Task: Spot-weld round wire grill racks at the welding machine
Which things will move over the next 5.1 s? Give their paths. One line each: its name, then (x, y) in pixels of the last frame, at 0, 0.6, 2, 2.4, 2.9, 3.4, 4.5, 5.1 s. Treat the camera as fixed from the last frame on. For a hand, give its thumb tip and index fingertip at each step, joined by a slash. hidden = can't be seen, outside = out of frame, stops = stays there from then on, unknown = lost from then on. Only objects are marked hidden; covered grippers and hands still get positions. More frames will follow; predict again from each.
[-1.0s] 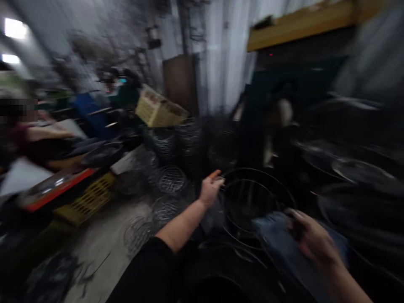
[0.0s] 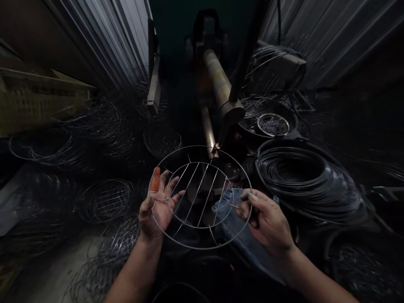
round wire grill rack: (201, 197) (214, 182) (206, 180) (211, 187) (201, 175) (197, 176) (201, 173) (199, 171)
left hand: (152, 194)/(160, 169) (168, 169)/(172, 157) (159, 171)/(160, 158) (164, 188)/(158, 168) (157, 175)/(169, 166) (162, 180)/(166, 166) (163, 180)/(167, 169) (155, 140)/(161, 133)
right hand: (248, 193)/(243, 198) (264, 191)/(257, 192) (248, 170)/(248, 163) (246, 161)/(249, 160) (229, 145)/(232, 142) (226, 143)/(227, 143) (222, 137)/(224, 137) (240, 164)/(242, 161)

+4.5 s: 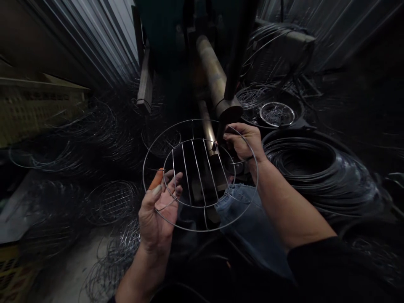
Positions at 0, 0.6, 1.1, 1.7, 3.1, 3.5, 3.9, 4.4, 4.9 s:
round wire grill rack: (200, 174) (198, 173) (201, 176) (193, 166) (197, 168) (193, 168) (197, 170) (200, 171) (216, 182)
left hand: (159, 186)/(164, 172) (148, 143)/(155, 134) (153, 170)/(156, 154) (148, 170)/(147, 156) (152, 177)/(149, 162) (149, 179)/(144, 167) (156, 186)/(150, 172) (133, 148)/(136, 142) (163, 150)/(165, 141)
right hand: (221, 133)/(224, 133) (242, 163)/(244, 158) (240, 149)/(243, 150) (228, 139)/(230, 141) (236, 142)/(239, 141) (225, 136)/(229, 135) (223, 132)/(227, 132) (248, 170)/(250, 160) (263, 185)/(270, 180)

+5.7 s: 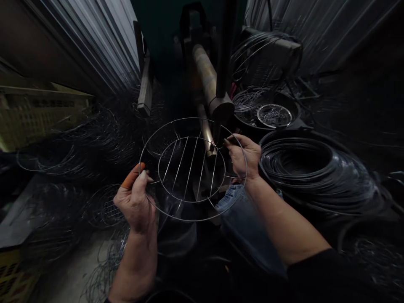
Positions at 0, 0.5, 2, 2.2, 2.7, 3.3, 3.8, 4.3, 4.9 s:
round wire grill rack: (192, 169) (187, 163) (190, 163) (189, 163) (192, 170) (187, 160) (189, 159) (190, 164) (187, 157)
left hand: (146, 171)/(143, 166) (142, 167)/(139, 161) (142, 168)/(141, 163) (135, 156)/(136, 150) (147, 157)/(148, 151) (143, 163)/(142, 157) (146, 166)/(145, 161) (148, 144)/(150, 139) (142, 159)/(139, 153)
right hand: (224, 139)/(227, 140) (220, 136)/(220, 139) (216, 133)/(219, 136) (224, 148)/(227, 140) (236, 158)/(239, 158) (227, 137)/(228, 141) (222, 137)/(227, 137) (231, 163)/(235, 160) (224, 136)/(226, 139)

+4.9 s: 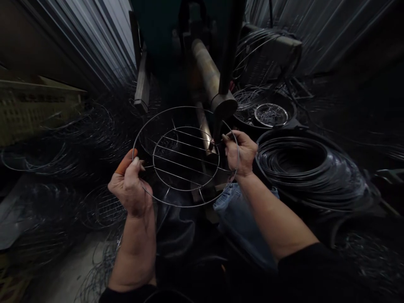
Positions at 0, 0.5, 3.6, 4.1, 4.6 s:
round wire grill rack: (186, 157) (181, 157) (91, 218) (104, 207) (100, 209)
left hand: (139, 159)/(136, 152) (140, 163)/(137, 156) (122, 206)/(122, 206) (140, 195)/(138, 195) (136, 185)/(134, 184)
right hand: (224, 135)/(226, 138) (218, 129)/(221, 132) unknown

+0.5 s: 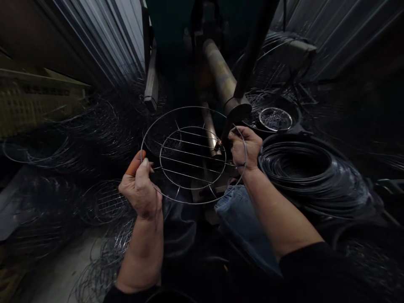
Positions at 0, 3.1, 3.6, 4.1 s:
round wire grill rack: (193, 156) (92, 214) (104, 203) (101, 205)
left hand: (148, 160)/(145, 153) (123, 203)/(123, 203) (141, 192)/(139, 193) (138, 182)/(135, 181)

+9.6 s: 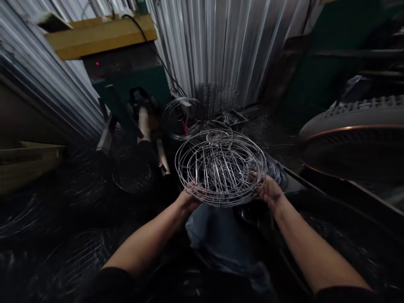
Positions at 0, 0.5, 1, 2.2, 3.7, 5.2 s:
stack of round wire racks: (221, 167) (230, 152) (230, 150) (215, 155) stops
round wire grill rack: hidden hidden hidden (163, 215) (144, 201) (143, 192)
left hand: (205, 187)/(201, 182) (219, 164)/(212, 155) (217, 172)/(205, 163) (134, 226)/(139, 207) (100, 195)/(119, 193) (112, 199)/(114, 185)
right hand: (252, 175)/(249, 171) (247, 147)/(253, 149) (231, 162)/(228, 162) (185, 187)/(190, 178) (173, 183)/(175, 182) (160, 165)/(167, 165)

